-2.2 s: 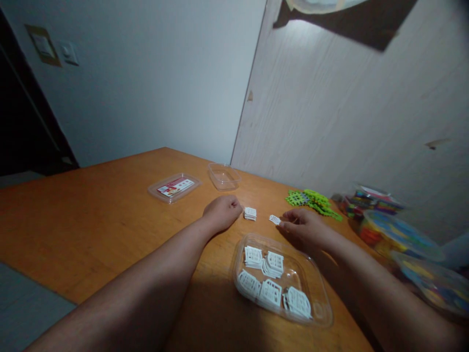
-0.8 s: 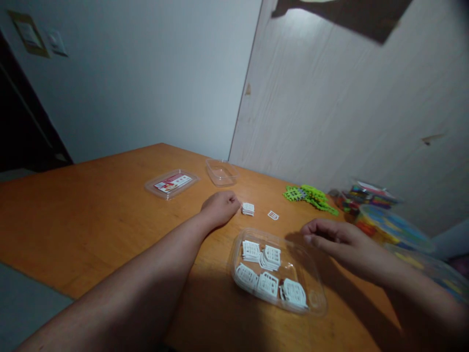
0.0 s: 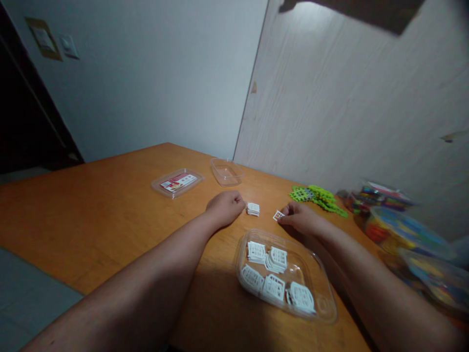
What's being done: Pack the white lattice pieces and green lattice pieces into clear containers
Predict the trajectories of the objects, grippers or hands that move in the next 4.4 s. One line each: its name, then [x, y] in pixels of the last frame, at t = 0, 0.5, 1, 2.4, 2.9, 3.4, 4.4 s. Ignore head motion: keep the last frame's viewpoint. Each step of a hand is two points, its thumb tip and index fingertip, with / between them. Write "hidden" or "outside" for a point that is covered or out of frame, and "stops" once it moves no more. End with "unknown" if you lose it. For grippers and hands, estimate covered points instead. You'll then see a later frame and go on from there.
white lattice piece: [278, 216] [289, 262] [280, 271] [276, 288] stops
right hand: [278, 220]/[287, 219] [296, 258]/[302, 263] [292, 275]/[288, 287] [310, 271]/[305, 281] [317, 242]/[315, 247] [313, 235]/[310, 238] [310, 233]/[307, 238]

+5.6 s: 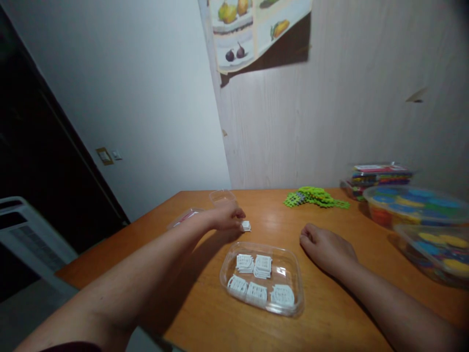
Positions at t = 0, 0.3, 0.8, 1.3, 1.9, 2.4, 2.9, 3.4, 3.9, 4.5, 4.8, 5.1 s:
white lattice piece: [245, 224] [245, 225] [246, 224] [260, 223] [288, 266] [285, 270] [280, 277] stops
left hand: [241, 227]/[241, 223] [245, 232]/[245, 230] [247, 232]/[246, 228] [259, 229]/[260, 222] [292, 281]/[293, 264] [289, 282]/[288, 267] [276, 265]/[280, 268] [281, 279]/[270, 271] [274, 269]/[272, 265] [248, 227]/[250, 225] [243, 229]/[244, 223] [244, 231]/[243, 228]

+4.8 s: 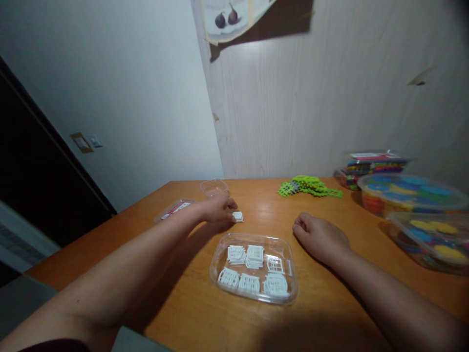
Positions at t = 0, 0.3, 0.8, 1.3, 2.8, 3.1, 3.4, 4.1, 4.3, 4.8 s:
white lattice piece: [237, 215] [238, 215] [234, 211] [268, 239] [274, 265] [274, 265] [274, 265] [274, 265] hidden hidden
white lattice piece: hidden hidden hidden hidden [238, 215] [238, 215] [237, 214] [271, 248] [275, 263] [274, 264]
left hand: [234, 219]/[236, 213] [236, 221]/[235, 219] [231, 215]/[232, 212] [265, 246]/[266, 236] [237, 222]/[236, 219] [238, 221]/[234, 220] [237, 220]/[234, 217] [271, 260]/[270, 244] [278, 269]/[272, 251] [244, 213]/[245, 212]

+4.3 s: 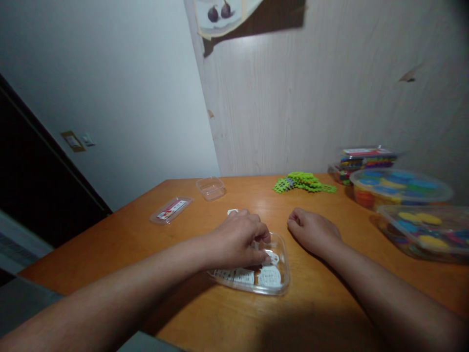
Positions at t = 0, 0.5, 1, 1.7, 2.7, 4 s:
white lattice piece: [232, 211] [233, 212] [234, 213] [253, 219] [269, 257] [269, 257]
left hand: [272, 263]/[267, 246] [240, 210]/[240, 208] [234, 219]/[234, 215] [255, 228]/[253, 218] [235, 210]/[235, 208] [234, 217]/[232, 216]

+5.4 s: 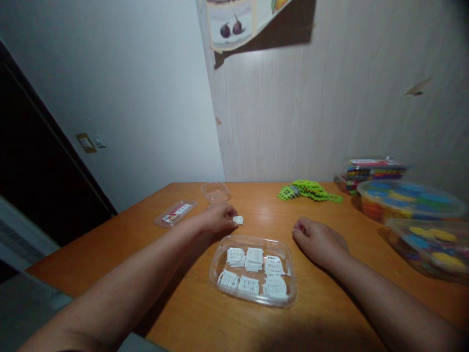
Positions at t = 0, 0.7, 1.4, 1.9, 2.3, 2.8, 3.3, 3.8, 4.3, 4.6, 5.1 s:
white lattice piece: [237, 219] [258, 231] [274, 265] [274, 265] [274, 265] [274, 265] [274, 265] hidden hidden hidden hidden
white lattice piece: hidden hidden hidden [238, 220] [238, 218] [242, 217] [240, 251] [273, 264] [275, 265] stops
left hand: [239, 227]/[237, 224] [256, 239]/[254, 231] [247, 221]/[246, 221] [238, 226]/[238, 222] [238, 224]/[237, 221] [243, 223]/[238, 219] [240, 258]/[239, 251] [263, 266]/[273, 271] [275, 268]/[287, 281] [271, 266]/[281, 275] [267, 272]/[270, 278]

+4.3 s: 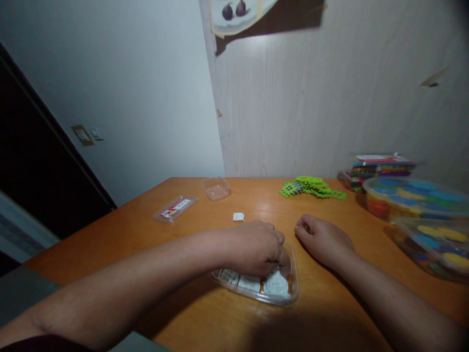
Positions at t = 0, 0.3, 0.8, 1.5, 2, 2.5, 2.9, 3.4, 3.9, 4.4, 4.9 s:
left hand: [277, 266]/[290, 279] [273, 264]/[283, 273] [269, 270]/[272, 276] [263, 268]/[271, 277] [266, 268]/[271, 277] [271, 267]/[278, 277] [270, 268]/[276, 276] [266, 267]/[270, 278] [266, 267]/[266, 274] [268, 269]/[272, 277] [256, 227]/[261, 233]

